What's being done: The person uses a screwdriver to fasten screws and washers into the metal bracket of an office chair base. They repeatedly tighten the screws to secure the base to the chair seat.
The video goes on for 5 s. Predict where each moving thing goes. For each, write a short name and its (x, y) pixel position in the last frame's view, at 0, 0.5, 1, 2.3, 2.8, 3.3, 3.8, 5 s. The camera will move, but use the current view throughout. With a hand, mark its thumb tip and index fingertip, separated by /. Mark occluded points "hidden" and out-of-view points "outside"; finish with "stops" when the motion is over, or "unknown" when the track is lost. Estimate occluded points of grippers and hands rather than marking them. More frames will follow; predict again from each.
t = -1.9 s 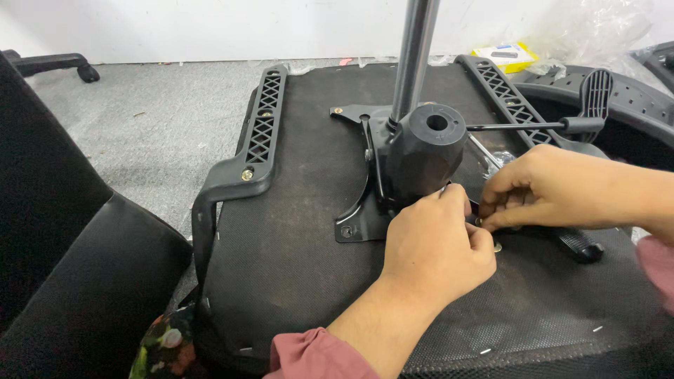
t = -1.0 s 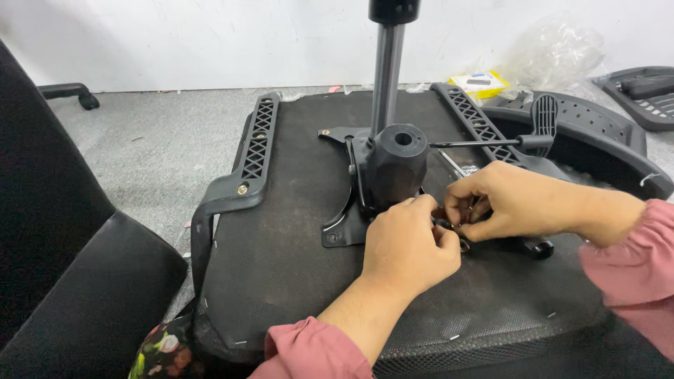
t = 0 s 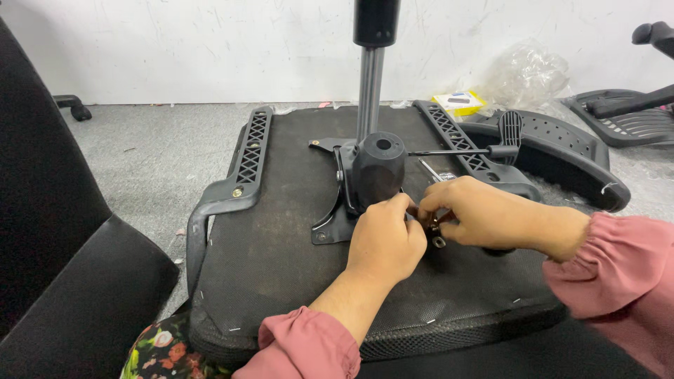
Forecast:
brass screw: (434, 224) (451, 202) (471, 197) hidden hidden hidden hidden hidden
brass washer: (434, 227) (451, 205) (474, 198) hidden hidden hidden hidden hidden
left hand: (408, 219)/(413, 212) (394, 201)/(391, 210) (424, 194)/(356, 161) (397, 193)/(366, 169) (399, 193)/(369, 172) (397, 192)/(367, 173) (400, 196)/(368, 173) (396, 195)/(357, 176)
right hand: (441, 228)/(423, 223) (464, 197)/(450, 193) (479, 183)/(458, 186) (448, 247)/(447, 234) (447, 249)/(445, 237) (447, 252)/(445, 240) (438, 258)/(448, 239) (440, 243)/(433, 211)

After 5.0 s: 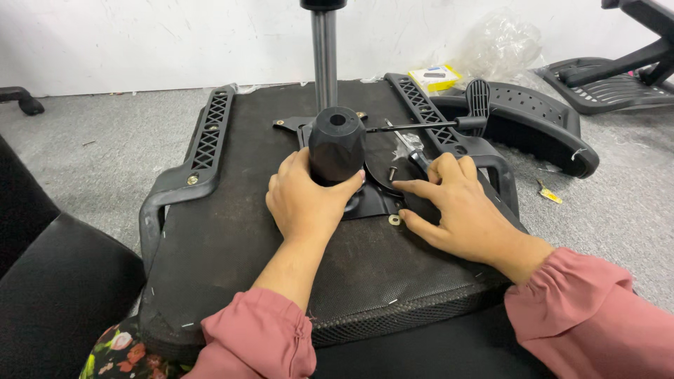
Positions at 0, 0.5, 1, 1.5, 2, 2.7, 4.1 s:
brass screw: hidden hidden hidden hidden (393, 210) (409, 187) (398, 202)
brass washer: hidden hidden hidden hidden (394, 213) (407, 189) (398, 216)
left hand: (361, 173)/(320, 155) (361, 176)/(318, 156) (360, 177)/(320, 159) (359, 174)/(325, 163) (272, 191)/(270, 170) (307, 204)/(319, 183) (265, 218)/(268, 193)
right hand: (408, 220)/(400, 187) (400, 223)/(402, 195) (403, 223)/(404, 195) (420, 205)/(408, 182) (386, 216)/(382, 188) (419, 188)/(415, 177) (410, 204)/(406, 194)

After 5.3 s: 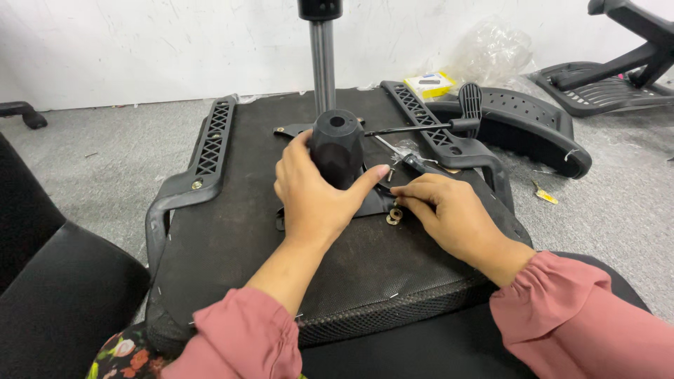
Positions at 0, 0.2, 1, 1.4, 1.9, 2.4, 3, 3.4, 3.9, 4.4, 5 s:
brass screw: (396, 201) hidden hidden hidden hidden hidden hidden hidden hidden hidden (430, 183)
left hand: (376, 168)/(309, 137) (372, 155)/(327, 131) (365, 159)/(340, 130) (365, 164)/(342, 132) (363, 165)/(340, 135) (382, 162)/(332, 122) (347, 151)/(308, 135) (381, 192)/(383, 186) (392, 210)/(394, 196) (394, 213)/(396, 202) (398, 212)/(397, 206)
right hand: (405, 200)/(397, 190) (403, 202)/(397, 189) (416, 186)/(421, 184) (416, 189)/(420, 187) (411, 193)/(418, 191) (428, 182)/(427, 183) (412, 216)/(410, 205) (406, 228)/(405, 210) (410, 202)/(411, 201) (432, 176)/(420, 171) (434, 171)/(446, 158)

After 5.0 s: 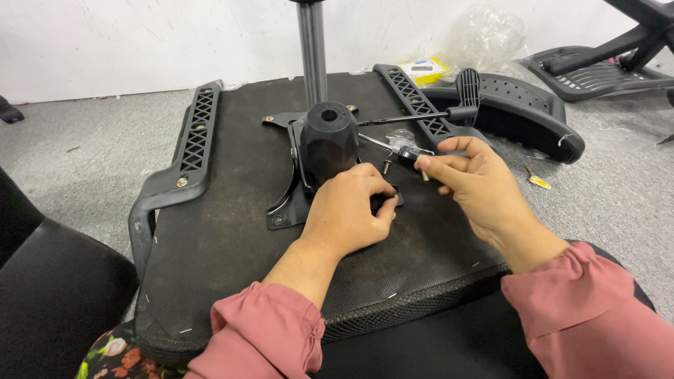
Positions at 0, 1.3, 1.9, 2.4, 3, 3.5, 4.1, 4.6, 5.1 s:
black-handled screwdriver: (410, 154) (410, 154) (410, 154) (410, 154) (449, 114) (461, 109) (425, 169) (408, 176) (402, 174)
brass screw: (424, 174) (391, 194) (391, 197) (392, 197) (393, 196) (394, 188) (391, 195) hidden hidden
left hand: (392, 204)/(392, 198) (381, 201)/(386, 195) (375, 198)/(385, 192) (376, 198)/(385, 192) (392, 198)/(390, 195) (392, 199)/(386, 192) (395, 205)/(384, 190) (390, 212)/(382, 189) (390, 212)/(381, 190)
right hand: (428, 161)/(440, 147) (399, 204)/(397, 193) (403, 199)/(412, 179) (414, 174)/(422, 162) (467, 111)/(473, 87) (473, 74)/(488, 15) (412, 185)/(404, 163) (399, 202)/(398, 191) (396, 204)/(392, 187)

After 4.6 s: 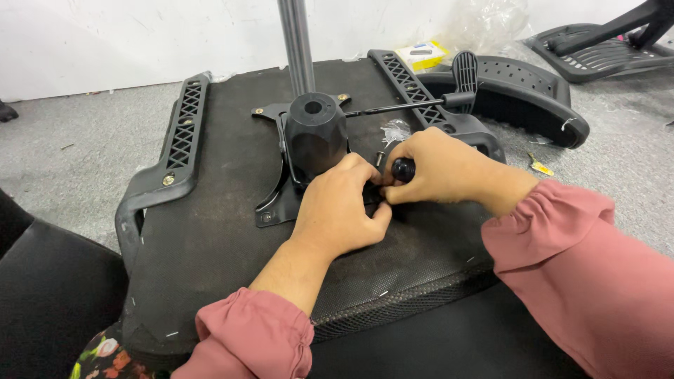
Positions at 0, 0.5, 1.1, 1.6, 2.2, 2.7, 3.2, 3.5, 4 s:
black-handled screwdriver: (402, 169) (396, 166) (405, 143) (422, 150) (421, 146) (410, 157) (404, 164) stops
brass screw: hidden hidden (384, 175) (396, 180) (392, 176) (385, 187) stops
left hand: (384, 207)/(376, 183) (384, 207)/(375, 185) (377, 186)/(379, 178) (376, 184)/(378, 173) (374, 179)/(377, 175) stops
right hand: (393, 196)/(393, 185) (390, 199)/(387, 181) (389, 170)/(390, 170) (399, 176)/(400, 175) (400, 172)/(398, 168) (389, 187)/(387, 178) (386, 193)/(387, 179) (381, 197)/(389, 178) (387, 193)/(390, 177)

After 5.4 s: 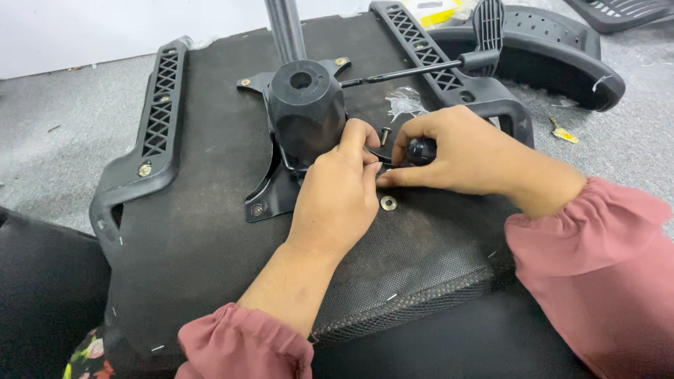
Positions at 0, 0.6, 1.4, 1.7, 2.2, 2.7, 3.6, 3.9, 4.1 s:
black-handled screwdriver: (420, 152) (420, 154) (410, 146) (409, 143) (416, 143) (415, 147) (462, 95) (460, 113) (463, 110)
brass screw: hidden (387, 176) hidden hidden hidden hidden (418, 128) (416, 145) (416, 142)
left hand: (375, 164)/(371, 143) (378, 166)/(372, 150) (375, 166)/(372, 150) (373, 162)/(374, 149) (377, 157)/(375, 151) (377, 156)/(376, 150) (385, 161)/(387, 152) (396, 167)/(395, 161) (397, 174)/(399, 168)
right hand: (390, 181)/(404, 164) (398, 182)/(402, 167) (390, 185)/(408, 168) (398, 178)/(397, 162) (395, 177)/(416, 158) (398, 183)/(401, 164) (426, 133)/(423, 108) (424, 150)/(423, 124) (427, 146)/(426, 121)

